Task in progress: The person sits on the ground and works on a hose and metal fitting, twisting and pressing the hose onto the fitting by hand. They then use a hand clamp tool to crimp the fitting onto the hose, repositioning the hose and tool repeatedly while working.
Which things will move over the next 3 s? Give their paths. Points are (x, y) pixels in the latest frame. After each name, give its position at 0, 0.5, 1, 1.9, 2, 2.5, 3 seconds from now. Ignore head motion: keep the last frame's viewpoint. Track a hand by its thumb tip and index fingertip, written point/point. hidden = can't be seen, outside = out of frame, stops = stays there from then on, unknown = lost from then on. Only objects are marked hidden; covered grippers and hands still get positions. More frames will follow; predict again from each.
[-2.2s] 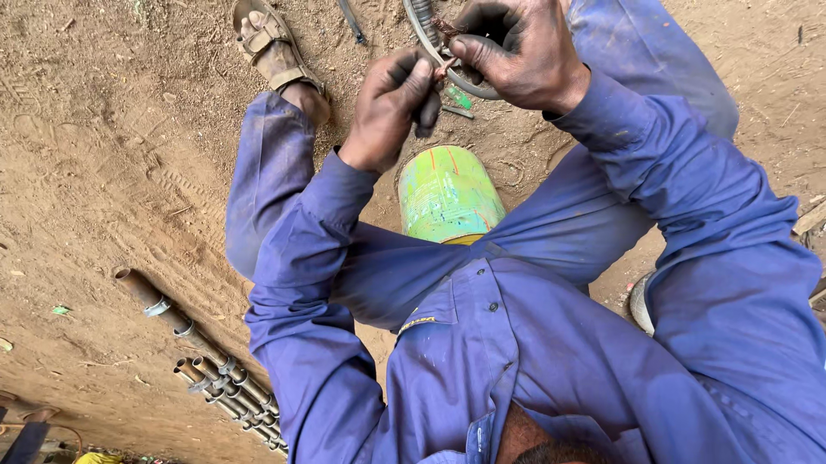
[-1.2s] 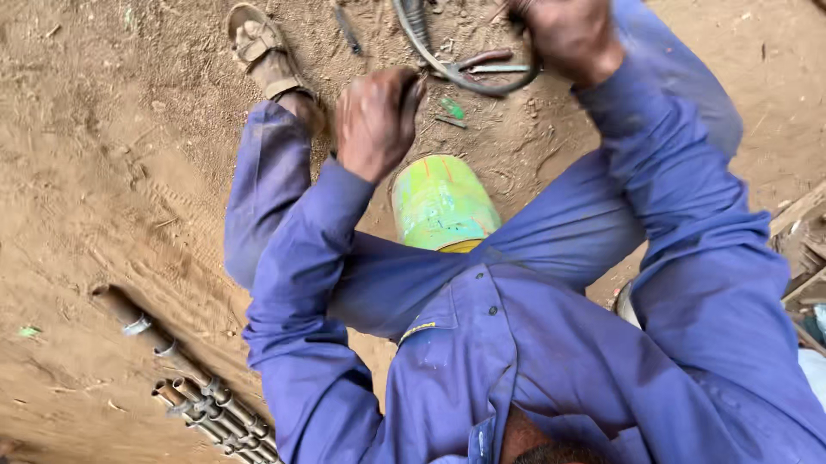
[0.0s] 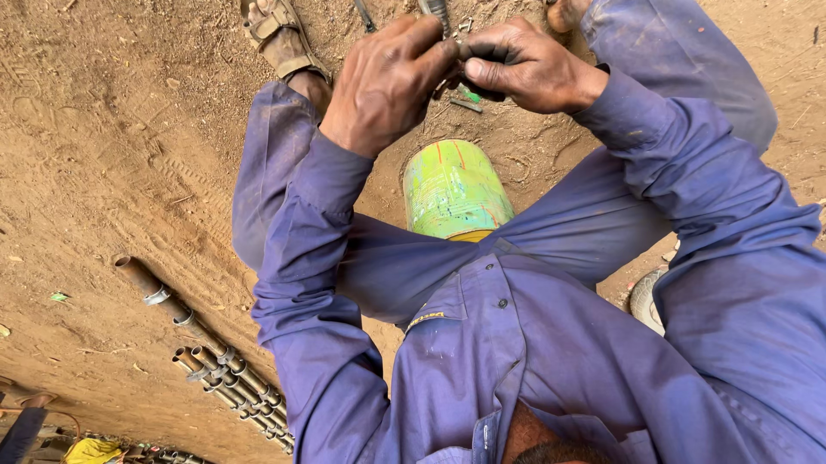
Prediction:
grey rubber cable with stripped copper end: (454, 71) hidden hidden (497, 85) (495, 84) (476, 84) (476, 87)
left hand: (449, 64)/(447, 50) (251, 37)/(253, 48) (454, 30)/(447, 29) outside outside outside (439, 22)/outside

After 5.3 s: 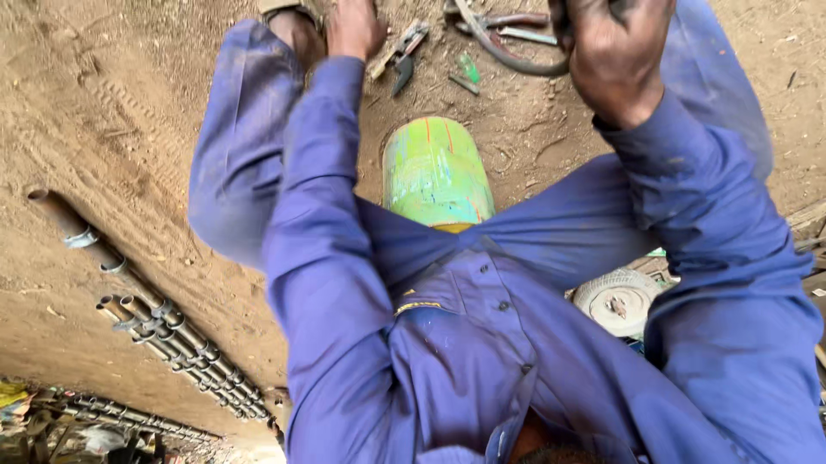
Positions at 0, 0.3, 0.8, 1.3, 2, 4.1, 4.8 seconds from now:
grey rubber cable with stripped copper end: (519, 64) (521, 25) (502, 20) (497, 73) (489, 67) hidden (520, 79)
brass clamp tool with black lever: (400, 55) (410, 14) (402, 11) (404, 33) (372, 49) hidden (413, 45)
left hand: outside/(371, 13) (398, 32)/(393, 40) (421, 37)/(393, 22) outside outside unknown
right hand: outside/(568, 26) outside outside outside outside unknown

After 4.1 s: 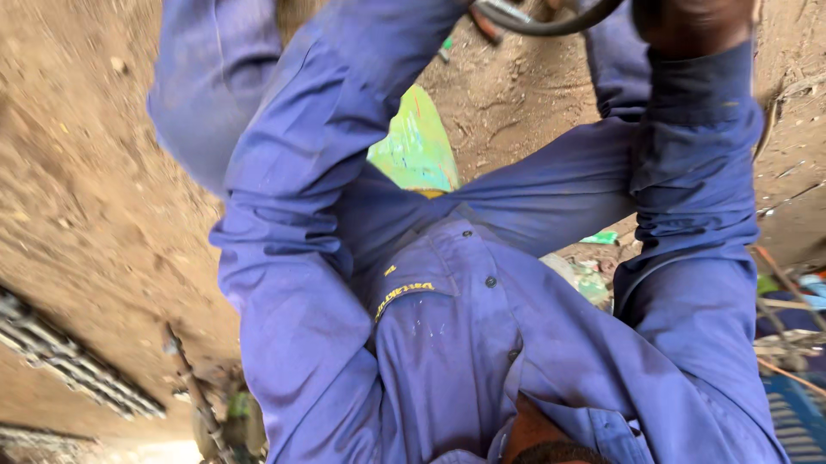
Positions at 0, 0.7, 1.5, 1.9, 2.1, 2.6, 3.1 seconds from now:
grey rubber cable with stripped copper end: hidden (552, 21) (550, 26) outside outside outside outside

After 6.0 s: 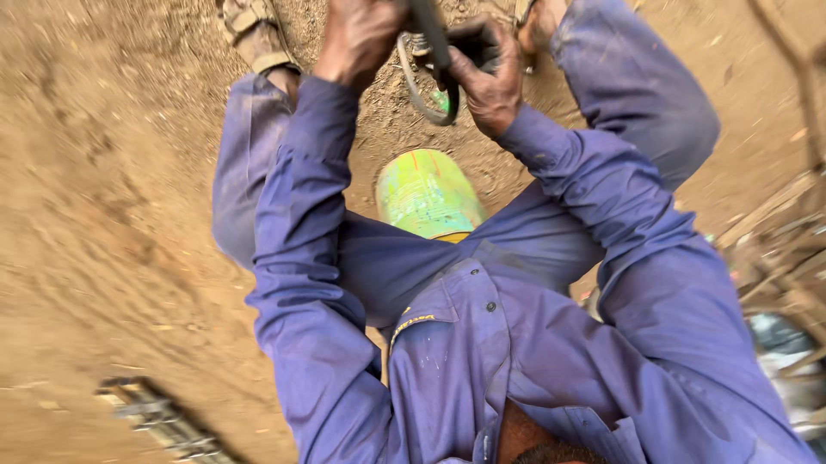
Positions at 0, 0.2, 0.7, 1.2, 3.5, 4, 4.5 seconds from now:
grey rubber cable with stripped copper end: (426, 110) (441, 80) (440, 69) (447, 8) (461, 39) outside (471, 31)
brass clamp tool with black lever: hidden (383, 21) (396, 10) (400, 4) (375, 44) (371, 134) (374, 180)
small metal plate with hole: hidden hidden hidden hidden outside (433, 74) (445, 142)
right hand: (444, 49)/(451, 35) (434, 57)/(440, 52) (435, 42)/(442, 27) (429, 37)/(421, 22) outside (434, 75)/(415, 70) (461, 152)/(458, 126)

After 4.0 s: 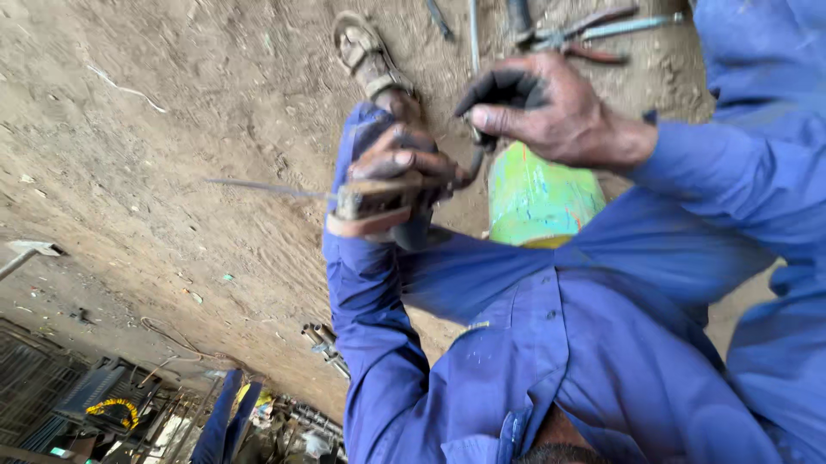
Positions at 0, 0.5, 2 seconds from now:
grey rubber cable with stripped copper end: (475, 58) (501, 76) (470, 149)
brass clamp tool with black lever: (394, 204) (383, 253) (467, 75)
small metal plate with hole: (472, 119) (459, 203) hidden
left hand: (437, 189)/(415, 157) (396, 251)/(379, 230) (470, 69)/(454, 46)
right hand: (471, 123)/(457, 117) (480, 207)/(471, 186) (478, 96)/(468, 63)

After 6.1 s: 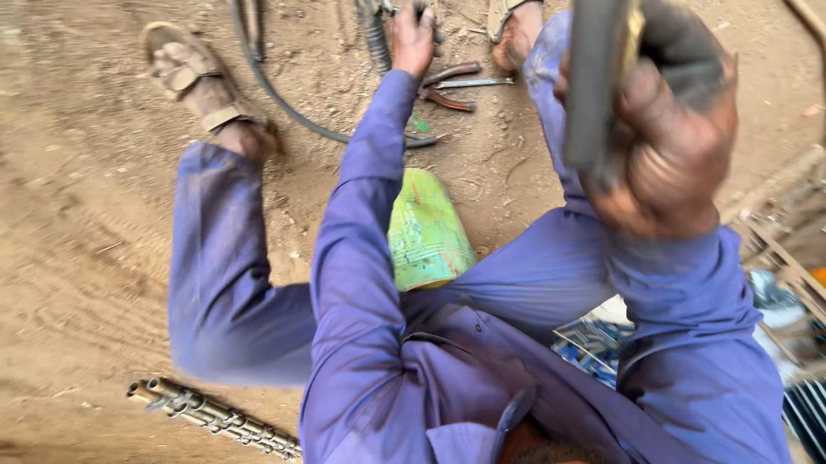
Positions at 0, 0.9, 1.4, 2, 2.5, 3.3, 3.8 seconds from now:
brass clamp tool with black lever: (603, 71) (407, 118) (385, 111) (342, 86) (415, 104) (431, 117) (428, 119)
small metal plate with hole: hidden hidden (319, 93) (258, 79) (350, 104) hidden hidden
right hand: (637, 72)/(615, 32) (469, 135)/(447, 69) (440, 135)/(425, 68) (414, 112)/(412, 85) (433, 117)/(419, 106) (463, 130)/(450, 96) (458, 119)/(460, 91)

